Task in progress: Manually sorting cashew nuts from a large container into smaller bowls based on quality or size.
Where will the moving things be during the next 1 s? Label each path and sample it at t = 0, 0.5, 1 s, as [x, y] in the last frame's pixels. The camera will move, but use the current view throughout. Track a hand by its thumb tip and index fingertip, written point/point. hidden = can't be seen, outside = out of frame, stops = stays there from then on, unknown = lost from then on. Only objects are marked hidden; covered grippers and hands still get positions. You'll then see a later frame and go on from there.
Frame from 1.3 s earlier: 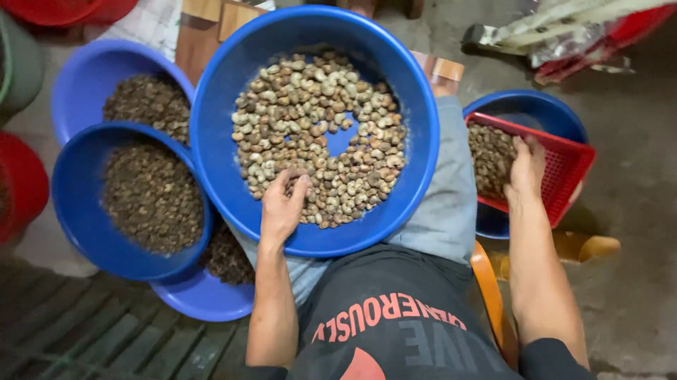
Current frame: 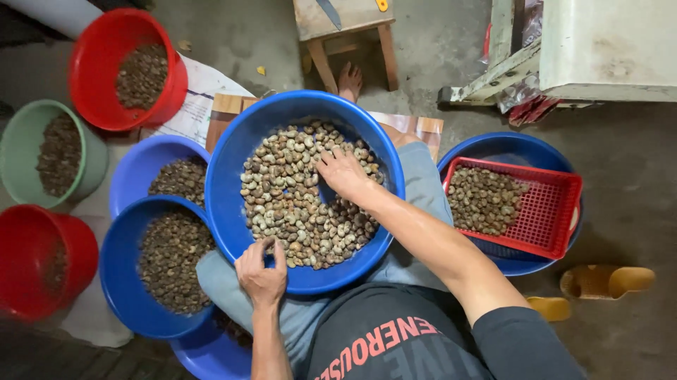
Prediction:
left hand: [277, 241]/[273, 239] [293, 203]/[291, 197] [309, 207]/[304, 203]
right hand: [321, 167]/[320, 165] [320, 168]/[322, 162] [326, 184]/[330, 176]

